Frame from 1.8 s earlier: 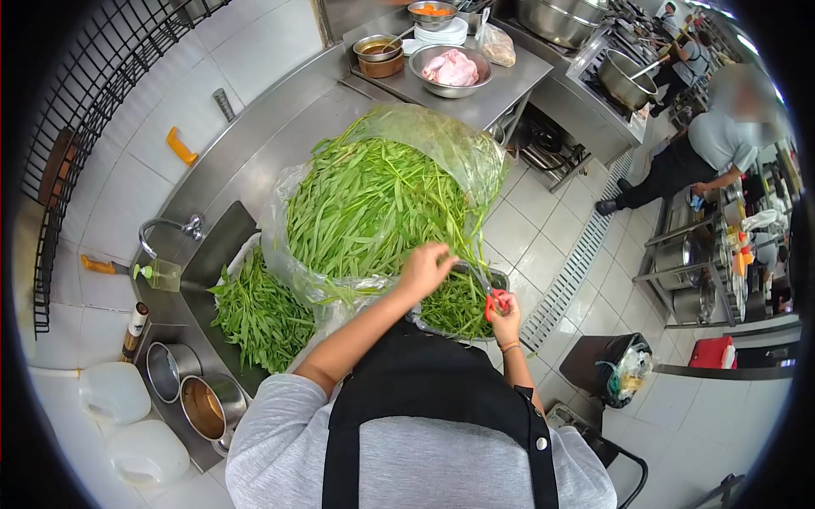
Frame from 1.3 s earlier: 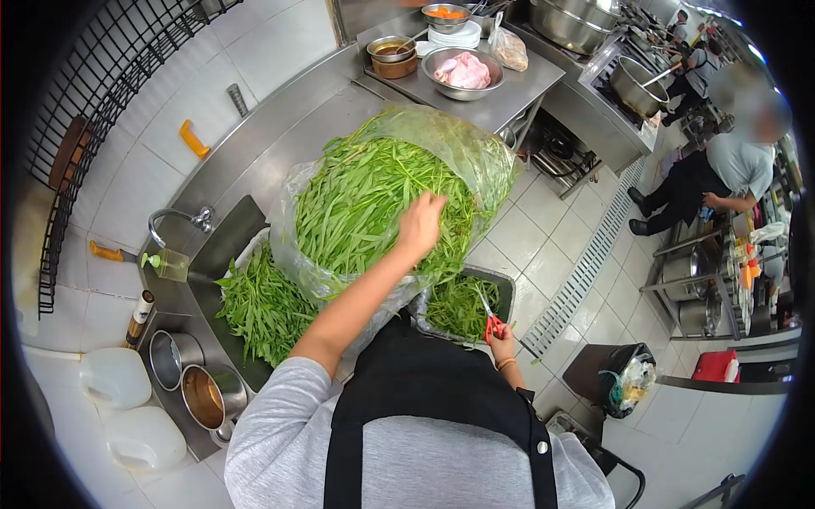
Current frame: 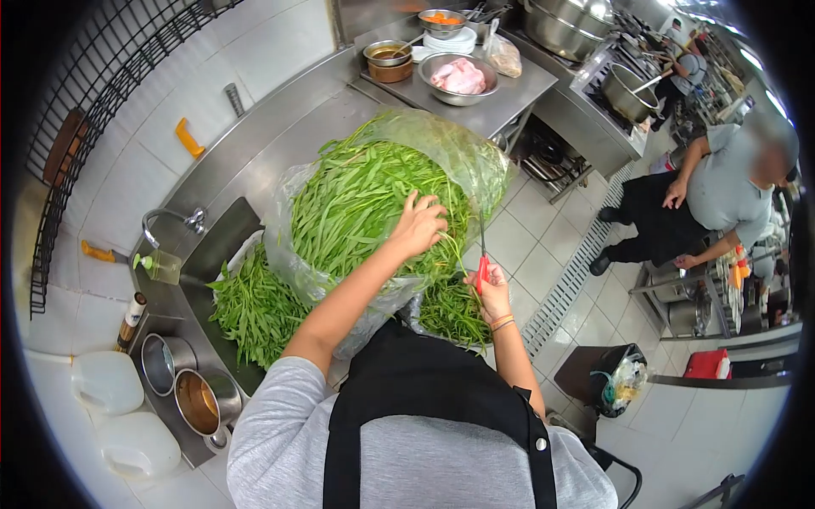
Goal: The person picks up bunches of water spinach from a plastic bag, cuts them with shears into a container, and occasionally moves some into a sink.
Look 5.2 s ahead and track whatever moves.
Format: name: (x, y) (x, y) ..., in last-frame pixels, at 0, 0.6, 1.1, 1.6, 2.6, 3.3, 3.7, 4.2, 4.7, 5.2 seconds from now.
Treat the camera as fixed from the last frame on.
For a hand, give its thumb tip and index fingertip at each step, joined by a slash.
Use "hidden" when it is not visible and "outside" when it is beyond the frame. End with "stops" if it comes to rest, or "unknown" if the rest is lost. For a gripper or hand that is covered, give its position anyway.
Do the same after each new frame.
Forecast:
red-handled shears: (484, 258) (500, 317) (485, 318) (472, 307) (490, 307) (482, 345) (478, 301) (420, 264) (412, 268) (423, 211)
bunch of water spinach: (430, 229) (473, 270) (416, 243) (396, 185) (465, 261) (239, 280) hidden hidden hidden hidden
bunch of water spinach: hidden hidden hidden hidden hidden hidden (338, 216) (368, 241) (341, 241) (371, 215)
left hand: (437, 229)/(445, 221) (479, 273)/(485, 265) (432, 238)/(424, 228) (397, 189)/(404, 179) (480, 263)/(481, 259) (243, 284)/(235, 268) (344, 217)/(343, 211) (373, 242)/(369, 239) (343, 236)/(340, 234) (381, 214)/(374, 211)
right hand: (472, 276)/(483, 270) (517, 319)/(491, 344) (492, 313)/(476, 338) (475, 308)/(464, 333) (487, 314)/(480, 331) (476, 342)/(485, 359) (475, 306)/(479, 323) (426, 272)/(422, 296) (413, 279)/(416, 293) (424, 232)/(437, 229)

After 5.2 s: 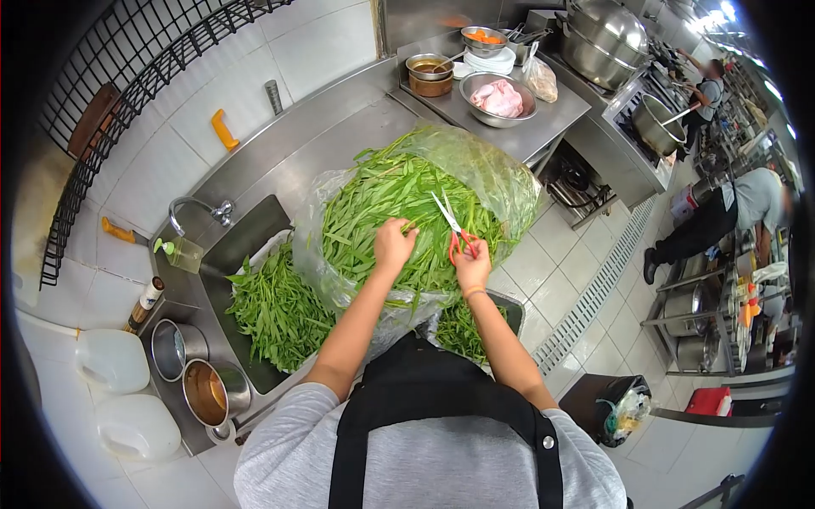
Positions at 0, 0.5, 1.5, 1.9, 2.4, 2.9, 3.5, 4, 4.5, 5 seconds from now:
red-handled shears: (456, 230) (484, 315) (444, 271) (487, 283) (471, 291) (470, 283) (487, 272) (455, 250) (425, 225) (453, 244)
bunch of water spinach: (405, 229) (410, 241) (376, 264) (379, 241) (404, 250) (422, 242) (391, 242) (374, 251) (385, 266) (397, 279)
left hand: (415, 230)/(408, 225) (426, 243)/(416, 241) (389, 264)/(381, 263) (381, 241)/(377, 232) (415, 253)/(406, 249) (434, 247)/(430, 236) (405, 245)/(393, 241) (384, 253)/(375, 249) (397, 272)/(388, 266) (408, 282)/(400, 278)
right hand: (455, 251)/(468, 249) (478, 329)/(485, 336) (446, 279)/(454, 294) (488, 288)/(484, 308) (473, 298)/(472, 320) (471, 287)/(467, 312) (486, 275)/(478, 300) (449, 250)/(452, 276) (410, 251)/(428, 252) (458, 268)/(470, 262)

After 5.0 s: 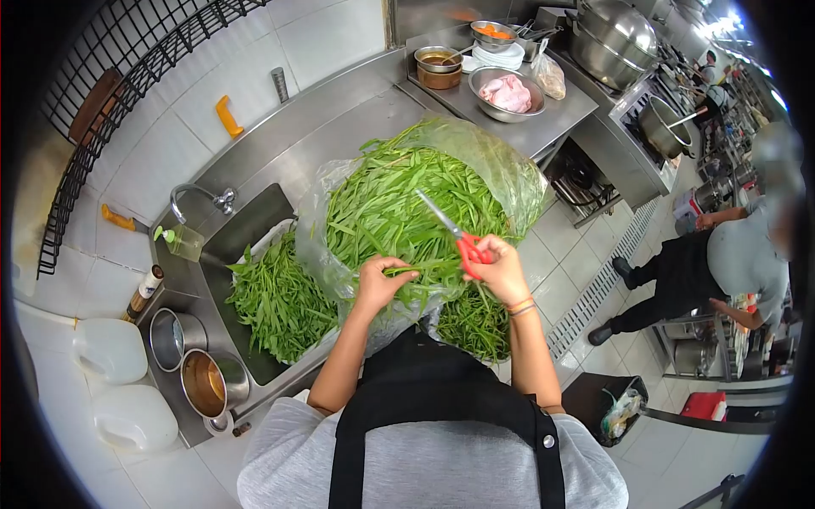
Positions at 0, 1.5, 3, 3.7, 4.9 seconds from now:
red-handled shears: (461, 237) (499, 339) (465, 273) (494, 275) (501, 335)
bunch of water spinach: (402, 271) (435, 294) (328, 267) hidden hidden
left hand: (413, 274)/(406, 270) (465, 303)/(459, 293) (319, 239)/(309, 235) (439, 236)/(445, 230) (482, 232)/(487, 231)
right hand: (466, 262)/(477, 256) (506, 342)/(498, 362) (469, 284)/(469, 298) (495, 284)/(485, 302) (503, 340)/(493, 361)

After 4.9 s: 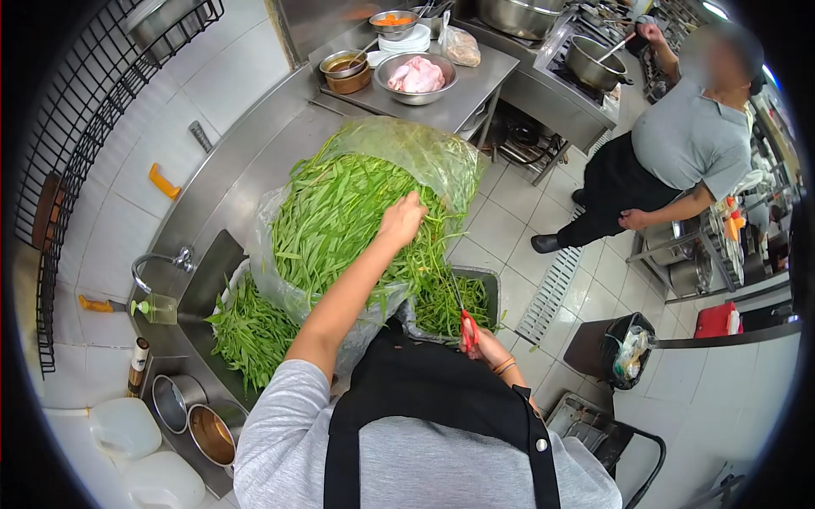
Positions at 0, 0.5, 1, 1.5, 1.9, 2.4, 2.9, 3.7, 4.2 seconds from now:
red-handled shears: (465, 316) (441, 288) (471, 315) (471, 332) (459, 305) (414, 265) (406, 282) (472, 323) (455, 307)
bunch of water spinach: (415, 210) (396, 235) (419, 292) (251, 291) hidden hidden hidden hidden hidden
bunch of water spinach: hidden hidden hidden hidden hidden (361, 246) (357, 286) (391, 252) (363, 235)
left hand: (417, 220)/(423, 217) (397, 237)/(399, 230) (439, 292)/(437, 285) (251, 294)/(248, 293) (303, 264)/(296, 260) (369, 241)/(363, 237) (366, 280)/(365, 274) (401, 242)/(391, 235) (368, 237)/(360, 231)
right hand: (468, 320)/(465, 343) (463, 280)/(443, 317) (475, 320)/(475, 339) (466, 327)/(475, 348) (456, 308)/(469, 326) (421, 269)/(423, 295) (409, 306)/(417, 310) (474, 319)/(472, 342) (455, 309)/(462, 333)

